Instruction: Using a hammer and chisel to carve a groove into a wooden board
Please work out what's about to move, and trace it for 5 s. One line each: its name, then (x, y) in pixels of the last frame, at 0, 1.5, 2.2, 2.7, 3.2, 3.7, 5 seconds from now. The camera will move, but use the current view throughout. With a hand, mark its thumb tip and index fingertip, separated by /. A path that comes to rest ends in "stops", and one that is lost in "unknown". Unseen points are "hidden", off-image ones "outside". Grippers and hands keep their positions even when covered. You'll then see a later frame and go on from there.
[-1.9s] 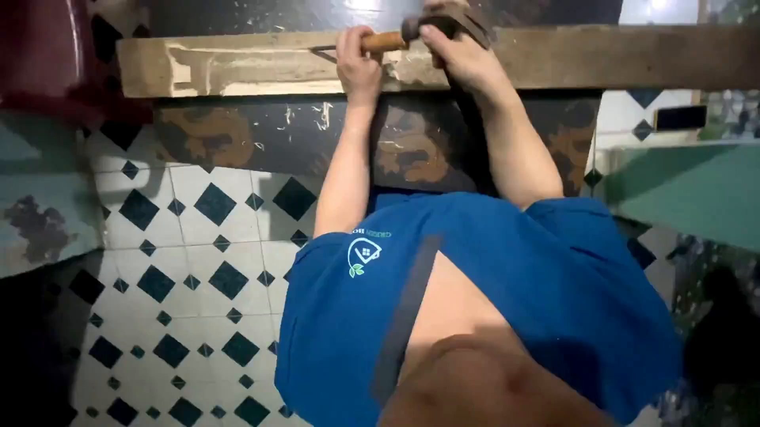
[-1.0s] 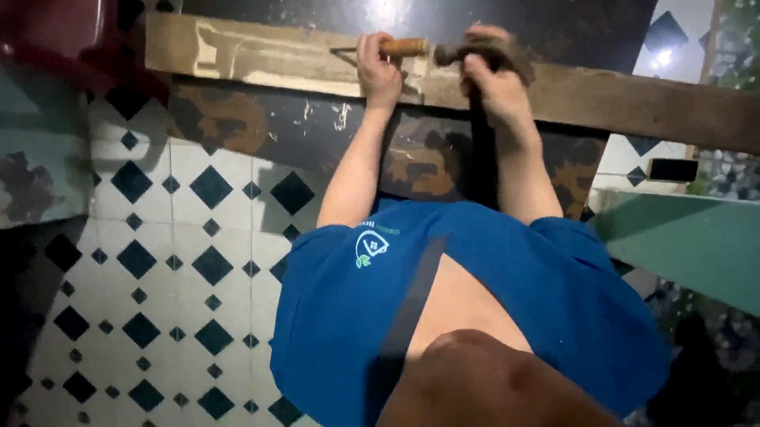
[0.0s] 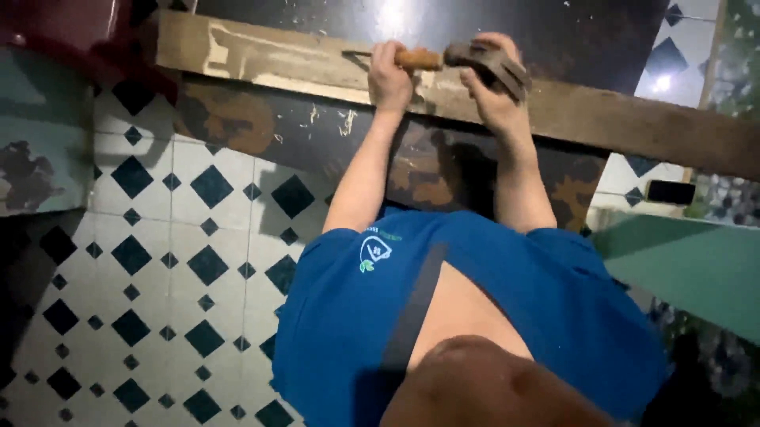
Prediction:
claw hammer: (487, 66) (503, 70) (495, 75) (515, 60) (505, 55) (487, 105) (495, 79)
wooden-handled chisel: (401, 58) (419, 57) (409, 53) stops
left hand: (405, 52)/(404, 56) (418, 64)/(414, 66) (405, 59)/(407, 59) (420, 55)/(408, 55) (428, 52)/(414, 53) (426, 56)/(412, 55) (421, 57)/(410, 55)
right hand: (463, 70)/(474, 41) (481, 75)/(492, 49) (475, 78)/(480, 55) (507, 65)/(498, 73) (487, 57)/(497, 32) (467, 110)/(469, 85) (478, 107)/(489, 114)

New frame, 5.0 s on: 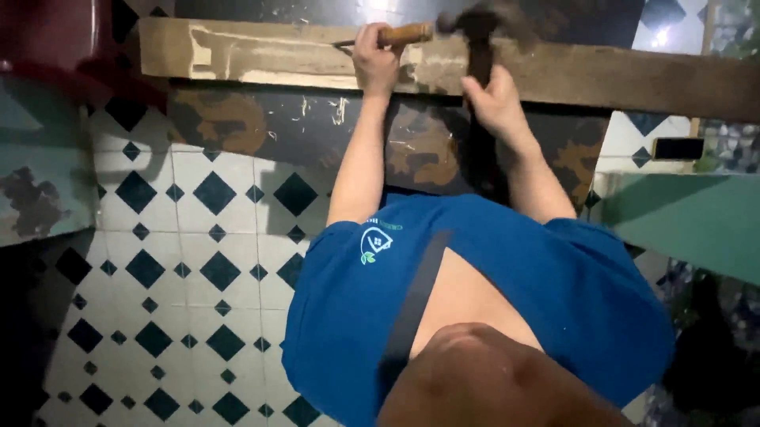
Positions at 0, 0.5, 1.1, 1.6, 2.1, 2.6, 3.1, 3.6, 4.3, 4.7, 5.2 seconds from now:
claw hammer: (480, 47) (467, 54) (466, 50) (464, 60) (476, 50) (477, 47) (508, 34) (488, 16) (477, 15) (478, 21) (466, 28)
wooden-handled chisel: (391, 37) (379, 38) (383, 38) (381, 35) (382, 36) (380, 36) (378, 40) (381, 37) (372, 36) (373, 36) (366, 35)
left hand: (402, 34)/(390, 34) (397, 26)/(385, 33) (400, 26)/(389, 32) (399, 23)/(388, 33) (398, 22)/(387, 35) (395, 22)/(384, 35) (395, 25)/(383, 38) (398, 24)/(387, 34) (392, 20)/(381, 34) (378, 42)/(376, 35) (384, 20)/(373, 29)
right hand: (466, 79)/(478, 85) (450, 83)/(458, 87) (444, 76)/(455, 67) (443, 81)/(448, 61) (447, 66)/(456, 69) (450, 72)/(460, 67) (501, 9)/(501, 18) (445, 3)/outside (442, 7)/(451, 3) (442, 6)/(448, 7) (425, 9)/(435, 14)

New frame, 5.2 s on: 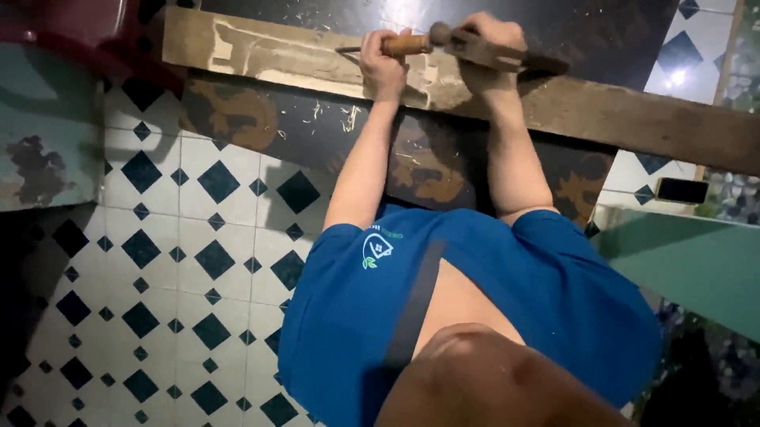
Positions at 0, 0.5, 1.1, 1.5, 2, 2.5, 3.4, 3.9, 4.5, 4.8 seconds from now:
right hand: (451, 27)/(460, 34) (453, 22)/(453, 34) (465, 23)/(467, 30) (456, 25)/(451, 35) (444, 30)/(447, 36) (459, 44)/(448, 46) (460, 34)/(459, 34) (451, 41)/(449, 41) (450, 41)/(447, 40) (459, 29)/(455, 45)

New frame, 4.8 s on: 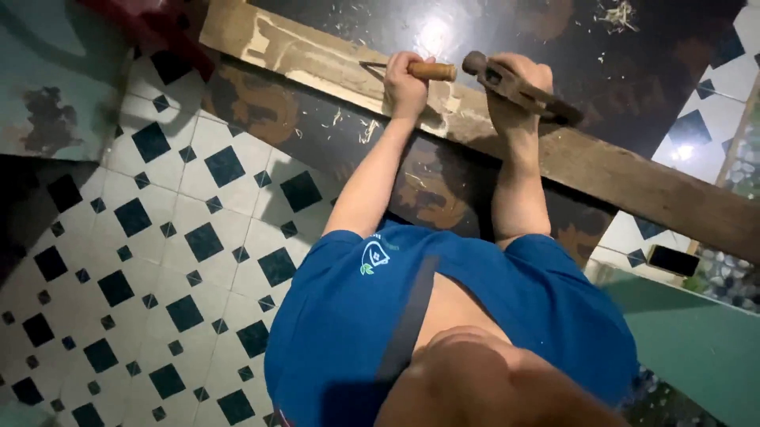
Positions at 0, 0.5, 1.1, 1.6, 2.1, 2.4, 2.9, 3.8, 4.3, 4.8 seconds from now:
claw hammer: (513, 84) (499, 76) (505, 69) (498, 73) (503, 77) (499, 78) (506, 81) (500, 82) (512, 78) (512, 82)
left hand: (432, 58)/(422, 65) (423, 60)/(420, 59) (417, 57)/(414, 51) (416, 55)/(414, 52) (417, 59)/(416, 56) (419, 54)/(415, 55) (421, 58)/(416, 58) (421, 60)/(420, 59) (424, 63)/(423, 62) (432, 66)/(425, 67)
right hand: (492, 60)/(485, 74) (460, 63)/(462, 64) (467, 60)/(469, 51) (459, 57)/(457, 61) (462, 67)/(464, 59) (461, 66)/(460, 64) (466, 64)/(471, 58) (459, 69)/(464, 64) (474, 66)/(478, 60) (467, 67)/(480, 60)

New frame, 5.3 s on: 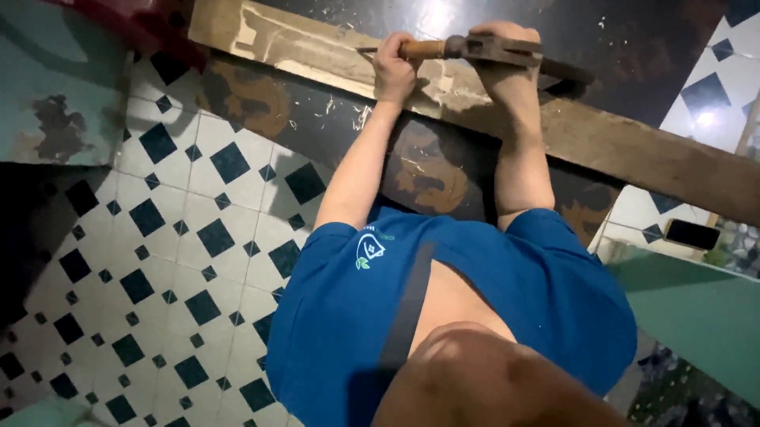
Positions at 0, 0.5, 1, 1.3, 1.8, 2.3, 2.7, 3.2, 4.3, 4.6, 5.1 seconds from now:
wooden-handled chisel: (405, 50) (406, 52) (404, 52) (403, 53) (403, 51) (406, 52) (414, 50) (415, 51) (421, 53) stops
left hand: (423, 47)/(415, 47) (418, 50)/(414, 46) (416, 49)/(413, 49) (419, 47)/(412, 49) (417, 45)/(411, 48) (421, 49)/(415, 49) (429, 57)/(428, 45) (417, 54)/(426, 34) (424, 58)/(432, 41) (427, 61)/(431, 47) (414, 65)/(422, 47)
right hand: (462, 39)/(469, 34) (476, 43)/(479, 35) (463, 45)/(463, 46) (465, 52)/(462, 50) (463, 50)/(467, 45) (462, 56)/(469, 46) (463, 50)/(470, 44) (465, 52)/(468, 44) (475, 48)/(474, 59) (492, 50)/(496, 69) (480, 56)/(476, 55)

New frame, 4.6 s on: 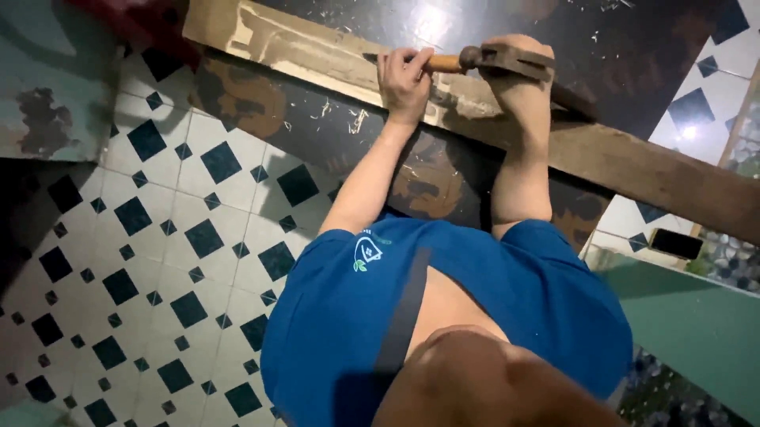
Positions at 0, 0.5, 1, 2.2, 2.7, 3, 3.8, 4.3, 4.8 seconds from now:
claw hammer: (517, 64) (512, 69) (507, 69) (512, 70) (513, 69) (510, 72) (501, 71) stops
wooden-handled chisel: (419, 62) (415, 60) (415, 63) (416, 65) (416, 64) (413, 62) (409, 63) (405, 57) (404, 55)
left hand: (425, 64)/(429, 50) (412, 68)/(420, 50) (414, 71)/(422, 56) (411, 68)/(415, 57) (412, 68)/(413, 57) (412, 62)/(409, 55) (412, 63)/(410, 58) (396, 71)/(403, 51) (394, 75)/(405, 51)
right hand: (490, 55)/(494, 74) (478, 60)/(474, 60) (474, 65)/(473, 66) (485, 70)/(474, 56) (482, 72)/(470, 56) (479, 75)/(470, 58) (473, 79)/(461, 58) (469, 73)/(457, 54) (465, 69)/(457, 52)

